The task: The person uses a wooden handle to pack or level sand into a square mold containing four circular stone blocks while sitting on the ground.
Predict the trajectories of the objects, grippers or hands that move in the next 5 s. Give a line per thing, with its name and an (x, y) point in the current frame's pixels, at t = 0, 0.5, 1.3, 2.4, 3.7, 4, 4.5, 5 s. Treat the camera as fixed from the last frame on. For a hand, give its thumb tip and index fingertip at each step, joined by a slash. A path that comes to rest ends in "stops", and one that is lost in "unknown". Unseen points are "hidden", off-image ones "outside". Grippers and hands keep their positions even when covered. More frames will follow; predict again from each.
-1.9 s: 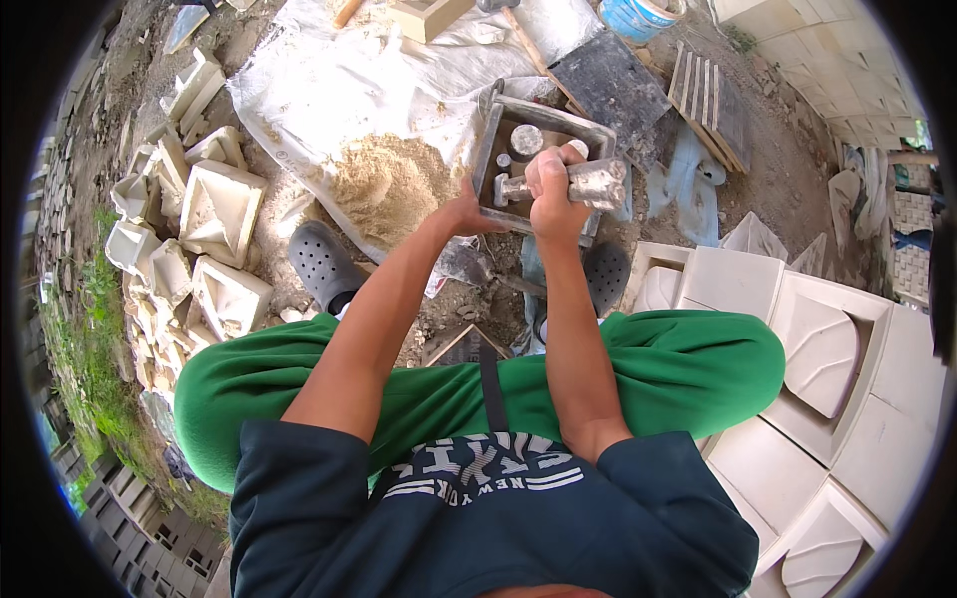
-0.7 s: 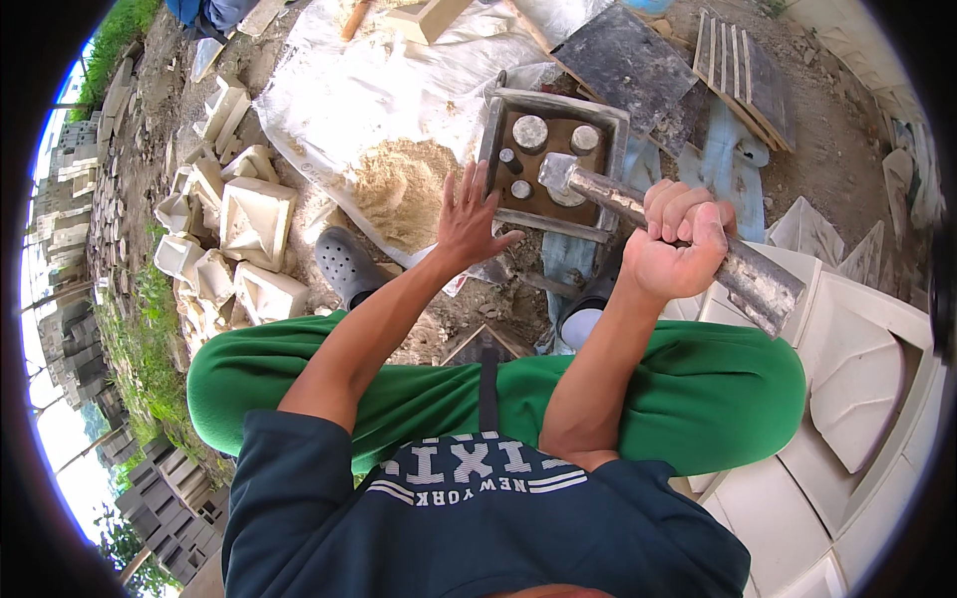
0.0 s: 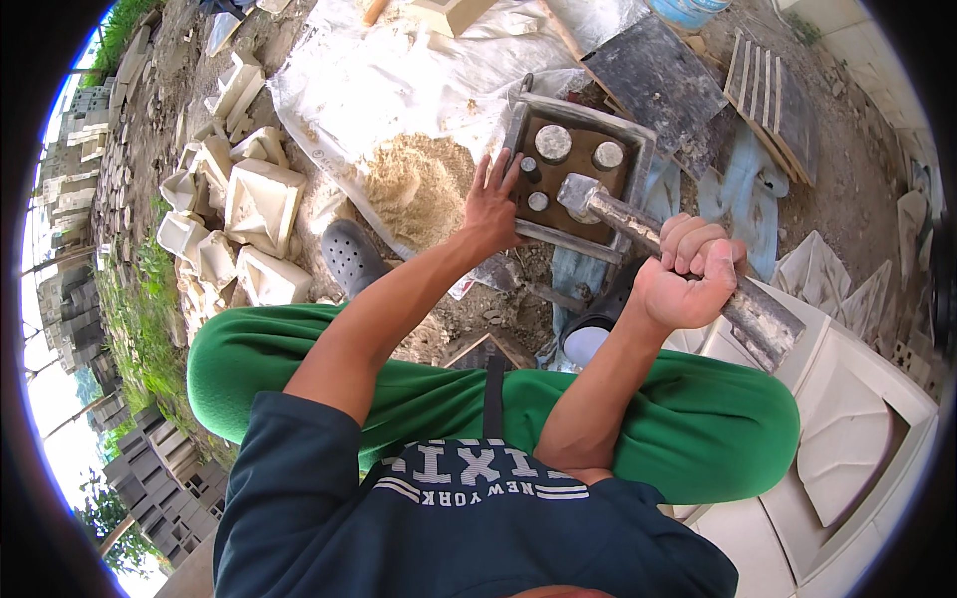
metal tamper with a flat square head: (671, 251) (659, 248) (680, 280) (688, 275) (603, 207) (584, 198) (587, 196) (566, 191)
left hand: (531, 241)/(508, 197) (525, 256)/(503, 202) (521, 233)/(521, 190) (583, 252)/(539, 218) (522, 163)/(511, 158) (536, 170)/(531, 162) (537, 166)/(516, 159) (534, 164)/(509, 162)
right hand: (715, 248)/(703, 271) (705, 241)/(691, 262) (727, 277)/(708, 296) (744, 279)/(728, 294) (597, 192)/(591, 200) (590, 173)/(589, 194) (617, 146)/(608, 178) (649, 134)/(625, 170)

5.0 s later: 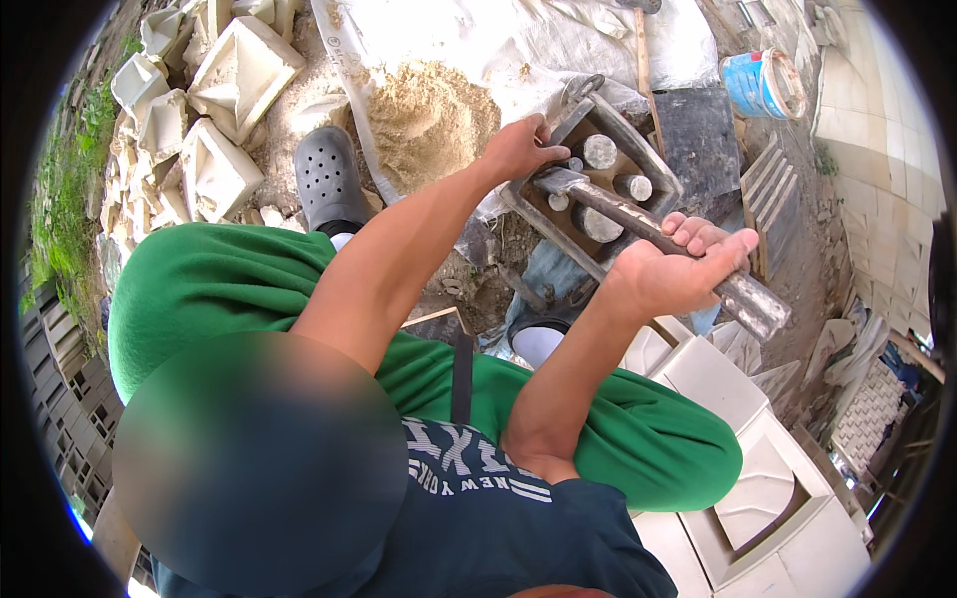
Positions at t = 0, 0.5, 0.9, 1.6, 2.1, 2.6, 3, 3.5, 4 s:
metal tamper with a flat square head: (655, 235) (624, 232) (609, 222) (630, 238) (630, 224) (637, 223) (647, 201) (642, 239) (624, 232)
left hand: (568, 160)/(540, 145) (567, 153)/(552, 141) (566, 153)/(554, 145) (554, 146)/(539, 150) (554, 141)/(531, 158) (548, 144)/(521, 169) (547, 145)/(518, 168) (536, 166)/(527, 140) (527, 229)/(537, 137)
right hand: (752, 239)/(716, 249) (674, 219)/(640, 236) (641, 191)/(613, 214) (679, 228)/(646, 240) (689, 193)/(648, 219) (683, 187)/(647, 216) (663, 164)/(648, 192) (653, 207)/(637, 225) (624, 196)/(616, 224)

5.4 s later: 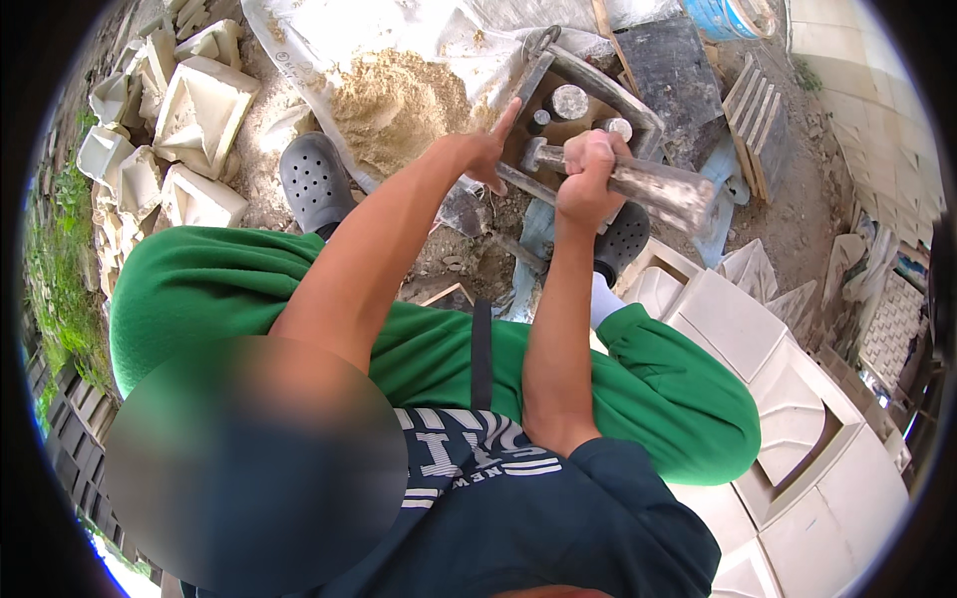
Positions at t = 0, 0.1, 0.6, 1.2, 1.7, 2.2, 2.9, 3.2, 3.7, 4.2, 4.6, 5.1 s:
metal tamper with a flat square head: (603, 172) (604, 170) (614, 182) (608, 175) (617, 179) (606, 160) (605, 160) (609, 170) (613, 178) (626, 184) stops
right hand: (596, 136)/(585, 153) (593, 135)/(582, 153) (612, 144)/(603, 168) (608, 146)/(600, 174) (612, 144)/(601, 165) (601, 131)/(597, 159) (594, 127)/(588, 152) (608, 137)/(599, 160) (621, 147)/(611, 171) (643, 151)/(632, 181) (638, 152)/(629, 175) (643, 155)/(637, 180)

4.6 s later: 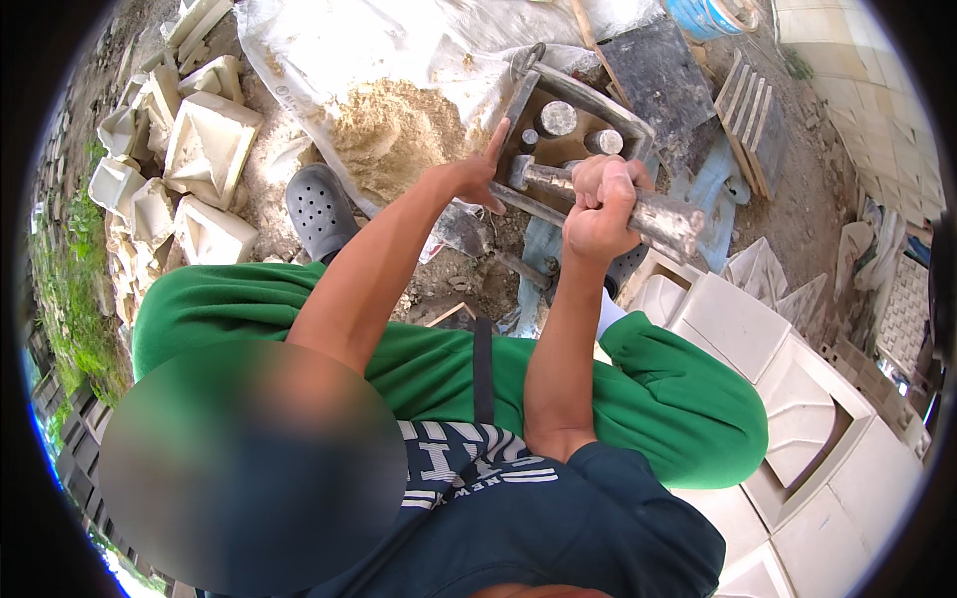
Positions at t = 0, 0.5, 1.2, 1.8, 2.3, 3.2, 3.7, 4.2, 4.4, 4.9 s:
metal tamper with a flat square head: (600, 194) (605, 195) (606, 197) (590, 178) (603, 196) (599, 198) (588, 179) (587, 145) (565, 110) (579, 91)
right hand: (613, 164)/(607, 187) (618, 166)/(615, 191) (623, 171)/(618, 195) (599, 155)/(595, 176) (619, 174)/(615, 194) (608, 172)/(603, 196) (604, 160)/(599, 184) (583, 104)/(585, 124) (568, 67)/(567, 78) (578, 42)/(570, 54)

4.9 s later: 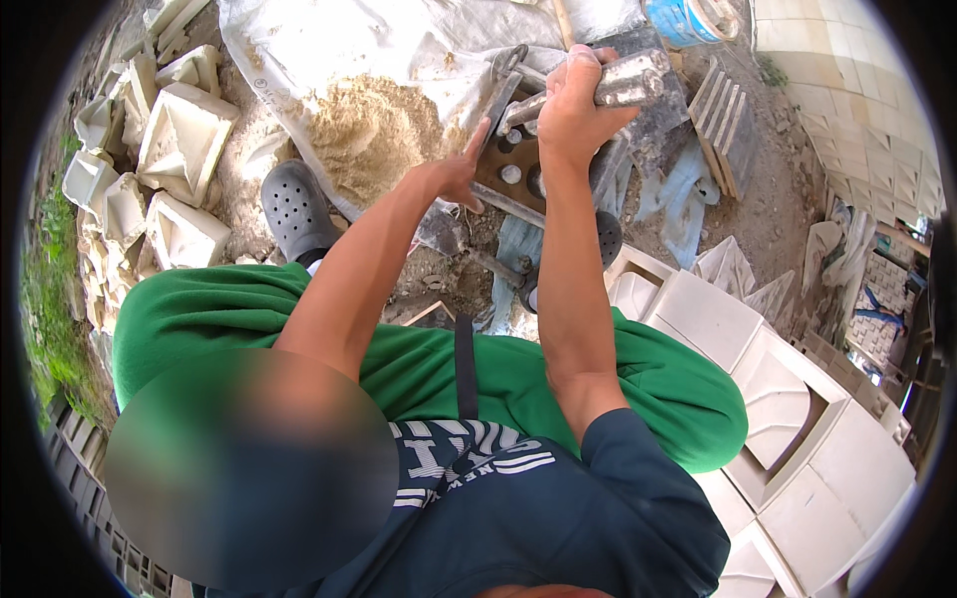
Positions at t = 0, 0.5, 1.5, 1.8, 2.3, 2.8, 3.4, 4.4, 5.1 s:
metal tamper with a flat square head: (573, 96) (604, 88) (592, 80) (588, 78) (596, 101) (590, 103) (592, 105) (549, 118) (549, 158)
right hand: (577, 48)/(567, 59) (620, 52)/(622, 52) (601, 43)/(592, 55) (580, 33)/(580, 43) (609, 64)/(608, 81) (599, 62)/(597, 81) (590, 61)/(580, 70) (550, 72)/(547, 80) (551, 115)/(553, 130)

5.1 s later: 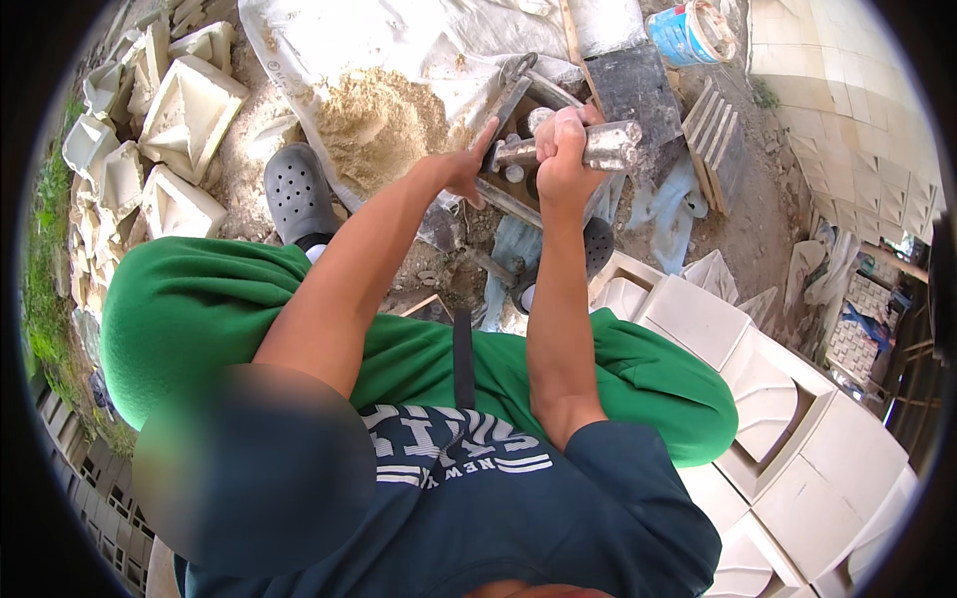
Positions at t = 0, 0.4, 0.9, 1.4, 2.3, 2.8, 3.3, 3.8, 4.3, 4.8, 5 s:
metal tamper with a flat square head: (559, 149) (574, 163) (585, 163) (583, 159) (587, 156) (587, 165) (591, 159) (595, 162) (587, 155) (612, 161) (590, 158)
right hand: (563, 110)/(564, 125) (564, 138)/(565, 153) (572, 136)/(571, 148) (587, 129)/(583, 148) (599, 122)/(596, 132) (589, 133)/(582, 140) (601, 128)/(595, 154) (607, 131)/(605, 159) (595, 121)/(594, 129) (620, 129)/(617, 145) (588, 123)/(588, 124)

